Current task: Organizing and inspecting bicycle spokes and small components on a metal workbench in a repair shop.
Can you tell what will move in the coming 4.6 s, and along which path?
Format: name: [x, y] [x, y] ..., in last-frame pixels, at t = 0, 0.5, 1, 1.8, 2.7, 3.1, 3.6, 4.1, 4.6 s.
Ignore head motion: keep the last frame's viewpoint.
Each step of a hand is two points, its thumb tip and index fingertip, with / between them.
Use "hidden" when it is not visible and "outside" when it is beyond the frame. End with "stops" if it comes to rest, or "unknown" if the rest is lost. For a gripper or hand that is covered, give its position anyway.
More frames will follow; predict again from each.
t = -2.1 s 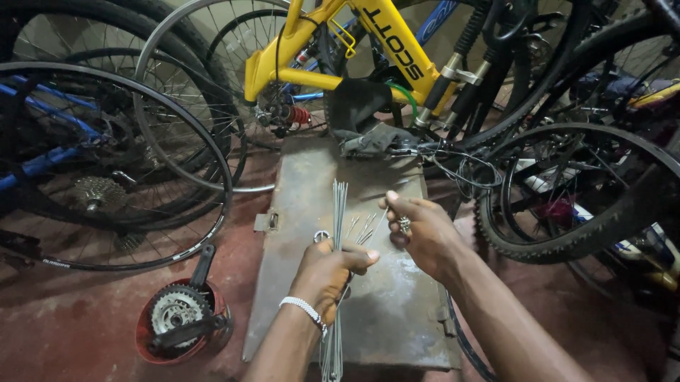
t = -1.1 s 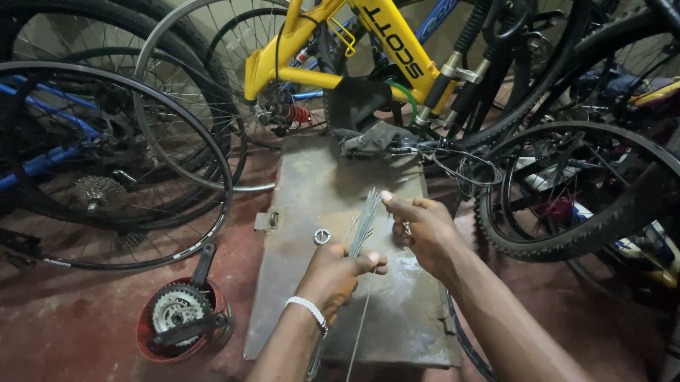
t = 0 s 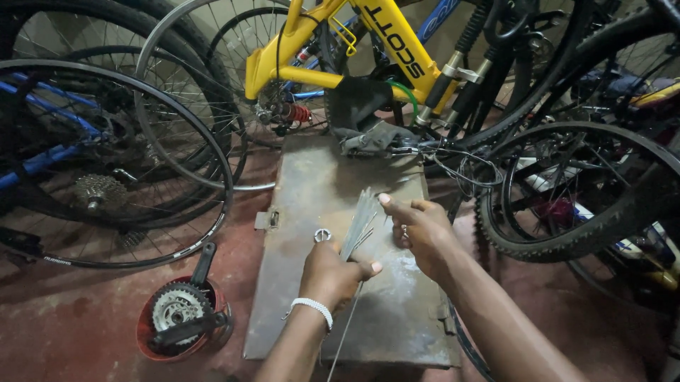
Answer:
handful of small spoke nipples: [404, 231] [395, 229] [402, 226] [402, 226] [406, 222] hidden hidden hidden [421, 216]
left hand: [378, 268]/[360, 266] [368, 251]/[361, 253] [361, 243]/[366, 252] [363, 243]/[365, 256] [359, 246]/[359, 255] [362, 247]/[360, 255] [358, 237]/[362, 253] [376, 254]/[360, 261] [372, 254]/[371, 263]
right hand: [380, 200]/[389, 214] [374, 199]/[376, 208] [384, 200]/[384, 204] [395, 197]/[386, 205] [391, 187]/[391, 204] [389, 190]/[391, 206] [395, 187]/[389, 206] [411, 180]/[403, 196] [410, 185]/[398, 193]

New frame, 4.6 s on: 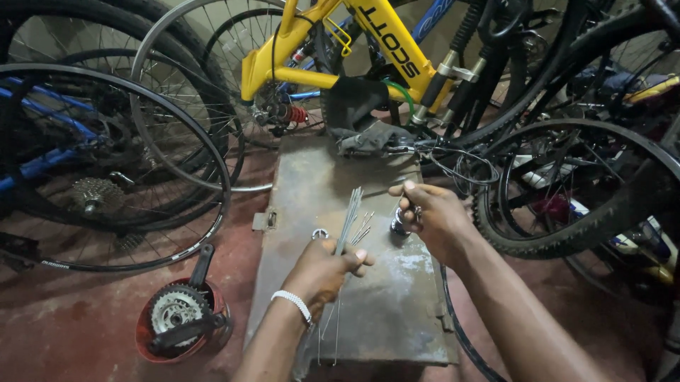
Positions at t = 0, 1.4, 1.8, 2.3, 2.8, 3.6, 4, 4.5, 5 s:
bundle of silver spokes: [333, 271] [306, 253] [307, 253] [308, 252] [312, 261] [319, 258] [322, 259] [319, 258] [315, 256]
handful of small spoke nipples: [418, 214] [429, 219] hidden hidden hidden hidden [436, 225] hidden hidden
left hand: [369, 253]/[368, 261] [342, 249]/[340, 252] [343, 244]/[338, 254] [344, 244]/[339, 254] [351, 250]/[339, 268] [354, 249]/[352, 264] [349, 256]/[362, 259] [352, 246]/[363, 253] [349, 246]/[360, 254]
right hand: [406, 184]/[394, 192] [405, 199]/[402, 202] [409, 200]/[409, 213] [407, 194]/[419, 217] [405, 194]/[413, 213] [411, 205]/[415, 217] [414, 207]/[412, 211] [407, 201]/[418, 215] [405, 194]/[416, 219]

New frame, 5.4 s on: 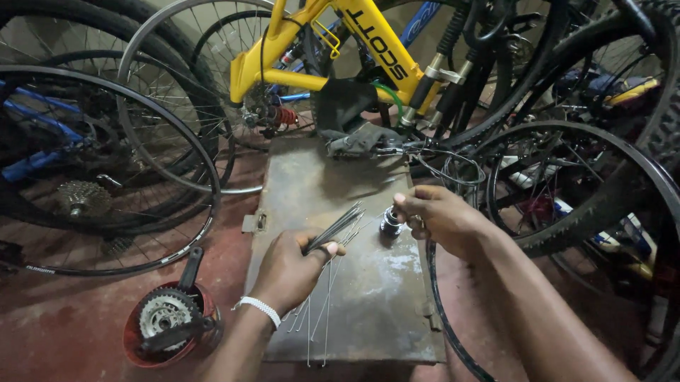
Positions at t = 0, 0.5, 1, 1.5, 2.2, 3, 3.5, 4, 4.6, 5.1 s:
bundle of silver spokes: [299, 256] [301, 256] [299, 256] [300, 258] [302, 260] [304, 257] [325, 266] [323, 272] [314, 264] [315, 263]
handful of small spoke nipples: hidden hidden hidden hidden hidden hidden hidden [392, 229] [400, 225] [407, 221]
left hand: [333, 245]/[344, 250] [338, 247]/[339, 260] [336, 250]/[337, 258] [336, 250]/[334, 263] [335, 250]/[345, 261] [334, 244]/[332, 245] [349, 250]/[351, 254] [344, 242]/[344, 252] stops
right hand: [396, 197]/[400, 207] [390, 198]/[401, 216] [391, 199]/[392, 207] [386, 193]/[393, 214] [389, 200]/[400, 216] [384, 208]/[384, 233] [351, 226]/[354, 228] [366, 208]/[365, 214] [404, 217]/[388, 211] [395, 203]/[385, 207]

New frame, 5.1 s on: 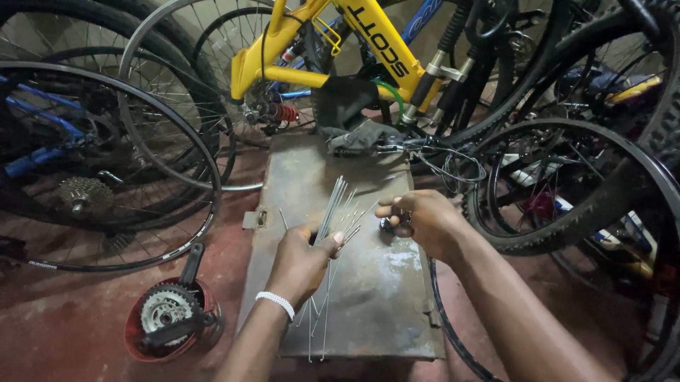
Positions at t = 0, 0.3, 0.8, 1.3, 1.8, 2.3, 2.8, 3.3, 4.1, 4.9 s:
right hand: [393, 198]/[383, 203] [389, 204]/[385, 203] [393, 202]/[385, 194] [386, 202]/[384, 203] [382, 202]/[381, 200] [384, 197]/[381, 199] [379, 201]/[383, 207] [389, 176]/[389, 208] [380, 197]/[395, 228] [379, 210]/[383, 222]

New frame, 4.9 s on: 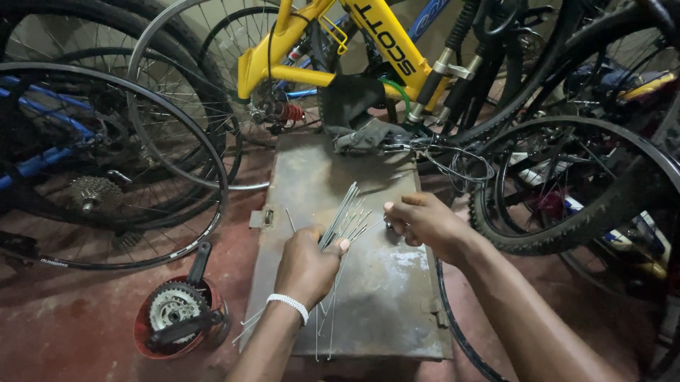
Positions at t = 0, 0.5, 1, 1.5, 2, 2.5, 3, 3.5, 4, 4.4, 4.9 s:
bundle of silver spokes: [310, 260] [310, 259] [312, 261] [314, 261] [309, 258] [313, 260] [302, 244] [311, 253] [316, 256] stops
single silver spoke: hidden hidden hidden hidden hidden [349, 247] [361, 261] [353, 262] stops
left hand: [344, 245]/[336, 248] [345, 243]/[334, 242] [342, 248]/[336, 249] [345, 245]/[341, 249] [345, 240]/[337, 244] [340, 236]/[343, 248] [335, 226]/[337, 237] [351, 230]/[350, 245] [356, 234]/[353, 244] stops
right hand: [386, 209]/[391, 221] [389, 209]/[387, 218] [390, 208]/[392, 221] [386, 205]/[389, 221] [387, 205]/[395, 222] [383, 205]/[387, 222] [386, 215]/[394, 231] [395, 210]/[381, 212] [383, 210]/[378, 210] [388, 203]/[387, 206] [383, 197]/[380, 201]

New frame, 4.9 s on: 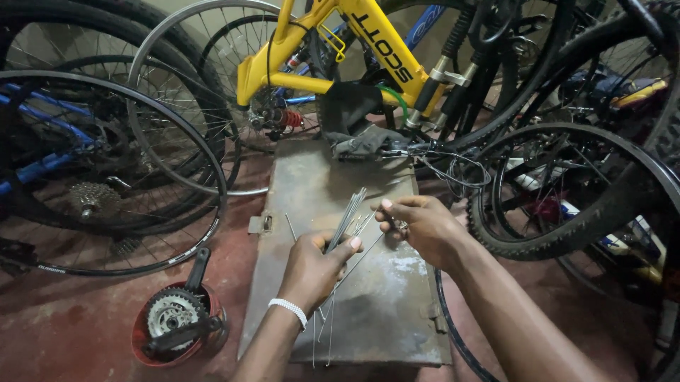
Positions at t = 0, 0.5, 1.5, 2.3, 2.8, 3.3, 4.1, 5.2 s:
bundle of silver spokes: [320, 264] [321, 264] [320, 262] [331, 272] [326, 269] [331, 276] [322, 268] [329, 267]
left hand: [359, 243]/[355, 251] [359, 244]/[356, 252] [358, 248]/[354, 251] [367, 260]/[360, 268] [370, 279]/[347, 272] [368, 281]/[358, 278] [364, 273]/[345, 267] [356, 245]/[361, 261]
right hand: [381, 204]/[378, 208] [380, 202]/[378, 209] [379, 206]/[377, 216] [383, 204]/[385, 211] [380, 211]/[382, 214] [388, 204]/[387, 208] [387, 201]/[389, 208] [369, 216]/[369, 218]

